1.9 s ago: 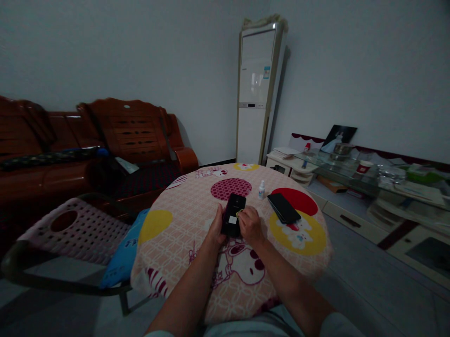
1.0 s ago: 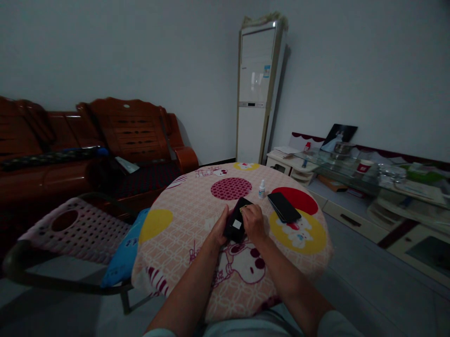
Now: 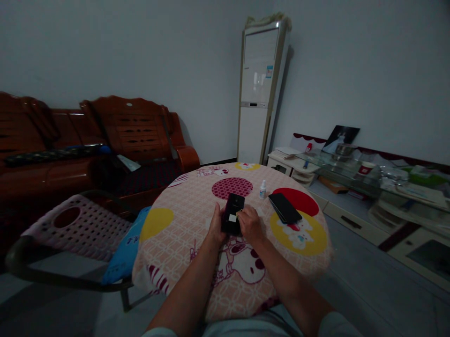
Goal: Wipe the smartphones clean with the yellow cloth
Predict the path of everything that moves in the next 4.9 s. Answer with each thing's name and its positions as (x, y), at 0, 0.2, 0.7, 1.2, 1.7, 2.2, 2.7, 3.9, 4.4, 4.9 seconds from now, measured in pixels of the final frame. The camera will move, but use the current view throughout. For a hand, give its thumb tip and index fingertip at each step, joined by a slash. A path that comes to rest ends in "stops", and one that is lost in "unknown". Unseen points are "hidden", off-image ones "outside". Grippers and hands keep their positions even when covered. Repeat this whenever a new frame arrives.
black smartphone with white sticker: (233, 214) (237, 216) (234, 215) (225, 208) (231, 213) (229, 211) (232, 212) stops
yellow cloth: (238, 213) (236, 215) (233, 219) (229, 223) (237, 216) (235, 217) (231, 217) (235, 216) (239, 214) (247, 230)
left hand: (220, 203)/(234, 205) (224, 204)/(240, 207) (219, 204)/(235, 206) (210, 204)/(227, 201) (218, 204)/(231, 204) (217, 204)/(230, 204) (221, 204)/(234, 205) (221, 203)/(236, 205) (221, 205)/(231, 206) (228, 207)/(235, 207)
right hand: (239, 215)/(235, 218) (238, 215)/(233, 216) (225, 226)/(223, 229) (230, 225)/(228, 229) (237, 217)/(235, 221) (235, 220)/(232, 223) (231, 220)/(228, 222) (236, 216)/(232, 218) (238, 218)/(234, 220) (248, 211)/(243, 211)

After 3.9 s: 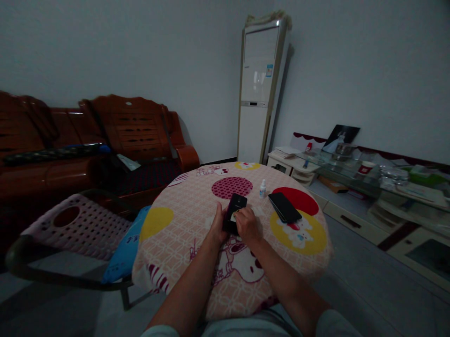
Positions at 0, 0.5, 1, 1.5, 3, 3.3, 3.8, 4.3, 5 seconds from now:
black smartphone with white sticker: (235, 213) (231, 211) (234, 212) hidden (238, 218) (239, 222) (240, 228) (240, 225) (236, 220)
yellow cloth: (235, 215) (238, 214) (247, 229) (245, 228) (256, 224) (254, 220) (251, 213) (248, 207) (245, 209)
right hand: (236, 216)/(232, 217) (238, 218)/(234, 220) (248, 210)/(243, 211) (245, 211)/(241, 211) (233, 217)/(229, 219) (241, 212)/(236, 213) (248, 207)/(243, 204) (250, 206)/(246, 204) (246, 210)/(241, 210)

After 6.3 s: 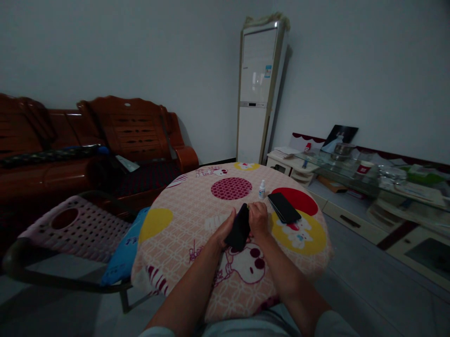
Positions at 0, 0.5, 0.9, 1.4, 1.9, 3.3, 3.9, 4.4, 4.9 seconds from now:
black smartphone with white sticker: (239, 227) (239, 228) (238, 228) hidden hidden (228, 218) (232, 220) (236, 224) (237, 222)
yellow cloth: hidden hidden hidden (252, 225) (244, 224) (231, 230) (235, 220) (239, 212) (232, 216)
right hand: (250, 207)/(246, 207) (248, 207)/(243, 206) (245, 209)/(240, 207) (229, 223)/(225, 225) (223, 235)/(220, 237) (232, 227)/(227, 229) (233, 225)/(227, 226) (240, 214)/(234, 214) (233, 220)/(228, 219)

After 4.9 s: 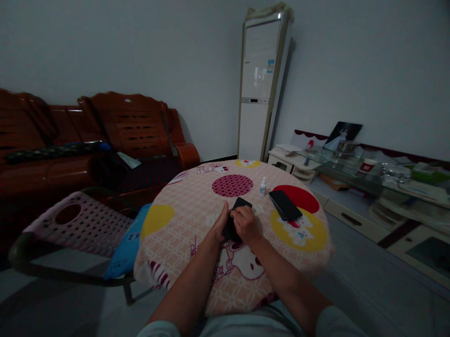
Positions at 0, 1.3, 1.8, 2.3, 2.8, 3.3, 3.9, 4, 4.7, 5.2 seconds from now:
black smartphone with white sticker: (238, 219) (228, 214) (227, 213) (227, 213) (236, 221) (237, 222) stops
yellow cloth: (233, 213) (237, 215) (248, 227) (233, 217) (244, 206) (246, 201) (249, 194) (248, 195) (245, 199) (253, 203)
left hand: (228, 202)/(241, 211) (219, 200)/(236, 205) (215, 201)/(234, 205) (216, 201)/(233, 204) (230, 203)/(245, 210) unknown
right hand: (234, 216)/(229, 216) (239, 219)/(233, 220) (225, 229)/(221, 232) (234, 222)/(229, 224) (246, 208)/(240, 207) (237, 214)/(232, 213) (249, 202)/(242, 197) (249, 203)/(242, 197) (247, 205)/(241, 197) (255, 204)/(249, 199)

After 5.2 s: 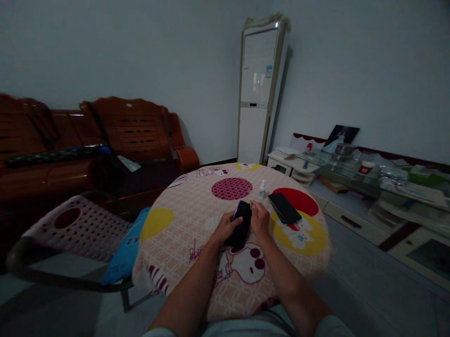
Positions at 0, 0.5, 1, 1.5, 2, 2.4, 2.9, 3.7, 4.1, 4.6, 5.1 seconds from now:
black smartphone with white sticker: (239, 225) (239, 224) (234, 217) (238, 221) (224, 212) (233, 216) (225, 213) (215, 210) (238, 209) (240, 221) (237, 215)
yellow cloth: (252, 206) (252, 218) (243, 214) (250, 217) (236, 217) (242, 214) (237, 218) (236, 229) (255, 224) (255, 204) (253, 206)
left hand: (243, 219)/(243, 220) (242, 217)/(243, 219) (234, 210)/(235, 213) (241, 213)/(242, 214) (223, 205)/(224, 208) (232, 208)/(233, 211) (223, 205)/(224, 209) (209, 204)/(213, 207) (226, 204)/(227, 204) (240, 218)/(240, 213) (236, 213)/(235, 212)
right hand: (254, 207)/(248, 202) (253, 207)/(249, 204) (243, 213)/(237, 211) (251, 209)/(247, 203) (237, 217)/(230, 217) (243, 213)/(237, 211) (237, 218)/(230, 216) (233, 219)/(231, 220) (258, 207)/(253, 208) (257, 206)/(251, 203) (256, 208)/(249, 203)

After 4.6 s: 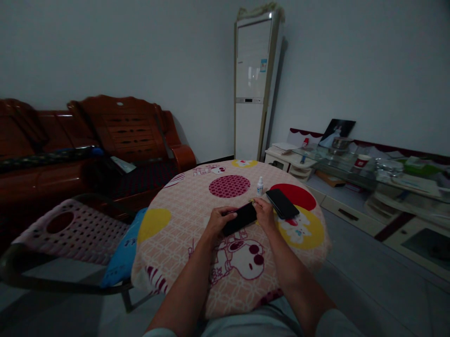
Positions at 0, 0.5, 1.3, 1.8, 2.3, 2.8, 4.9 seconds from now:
black smartphone with white sticker: (238, 218) (235, 212) (236, 213) (235, 212) (236, 211) (239, 214) (214, 204)
yellow cloth: (253, 201) (251, 203) (251, 202) (250, 202) (248, 217) (251, 217) (233, 227)
left hand: (238, 215)/(238, 210) (234, 211)/(233, 209) (234, 210)/(235, 209) (234, 209)/(235, 210) (233, 208)/(234, 207) (238, 213)/(239, 209) (211, 204)/(213, 206)
right hand: (255, 203)/(249, 200) (254, 205)/(247, 201) (254, 205)/(247, 197) (253, 204)/(247, 197) (252, 206)/(248, 209) (254, 204)/(249, 206) (231, 217)/(228, 223)

